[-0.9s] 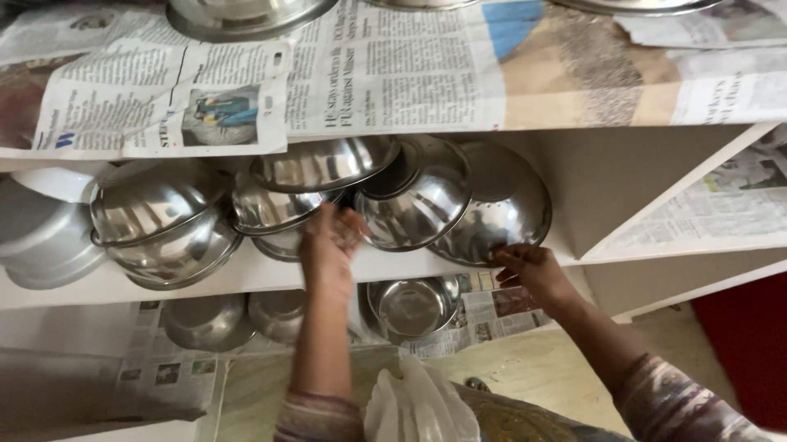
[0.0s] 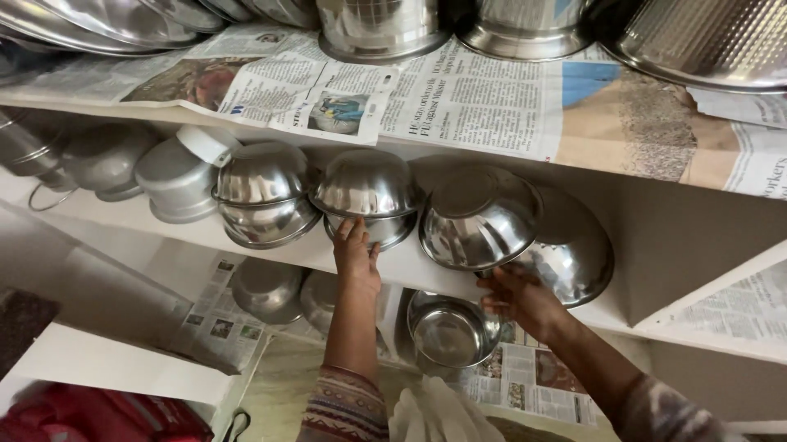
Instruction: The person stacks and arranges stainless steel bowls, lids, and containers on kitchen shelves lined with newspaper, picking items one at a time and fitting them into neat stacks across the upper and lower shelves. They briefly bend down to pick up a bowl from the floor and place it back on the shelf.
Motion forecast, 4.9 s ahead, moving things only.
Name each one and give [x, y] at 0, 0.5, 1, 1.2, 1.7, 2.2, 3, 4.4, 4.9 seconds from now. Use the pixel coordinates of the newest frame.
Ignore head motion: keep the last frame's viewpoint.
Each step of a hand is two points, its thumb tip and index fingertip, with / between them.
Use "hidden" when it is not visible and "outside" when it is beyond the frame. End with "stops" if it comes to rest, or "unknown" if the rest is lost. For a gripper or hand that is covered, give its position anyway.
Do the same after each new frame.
wide steel bowl: [480, 219] [518, 202] [325, 184] [284, 174] [275, 166] [289, 168] [300, 163] [300, 163] [313, 150]
large perforated steel colander: [563, 249] [563, 249] [563, 249] [563, 249] [563, 249] [563, 249] [563, 249] [493, 239] [487, 238]
left hand: [360, 219]/[350, 218] [430, 234]/[442, 235] [305, 211]/[306, 207] [274, 202]/[276, 198] [268, 191]/[278, 190] [274, 184]/[278, 179] [288, 198]/[296, 195] [424, 240]/[422, 236] [313, 165]/[321, 160]
right hand: [500, 269]/[490, 275] [546, 248]/[537, 260] [399, 211]/[400, 215] [364, 194]/[367, 203] [381, 209]/[379, 218] [484, 290]/[474, 298] [558, 321]/[548, 325] [538, 251]/[541, 247] [544, 262]/[556, 253]

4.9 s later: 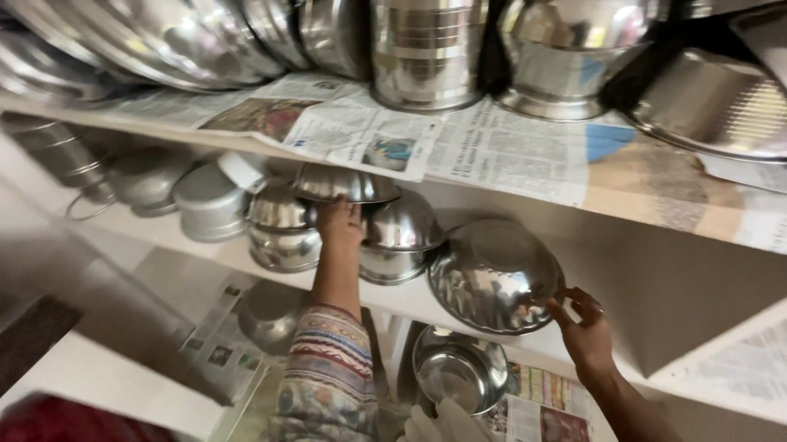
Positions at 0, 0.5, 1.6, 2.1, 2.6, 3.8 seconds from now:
wide steel bowl: [344, 184] [442, 225] [523, 253] [529, 254] [529, 251] [535, 253]
large perforated steel colander: [496, 276] [497, 286] [513, 310] stops
left hand: [334, 199]/[342, 195] [395, 242]/[399, 238] [459, 266]/[462, 266] [472, 278]/[470, 274] [480, 281]/[470, 274] [497, 286]/[495, 282]
right hand: [550, 303]/[560, 296] [558, 288]/[551, 282] [556, 291]/[547, 292] [561, 299]/[548, 308] [562, 302]/[551, 308] [559, 306]/[545, 315]

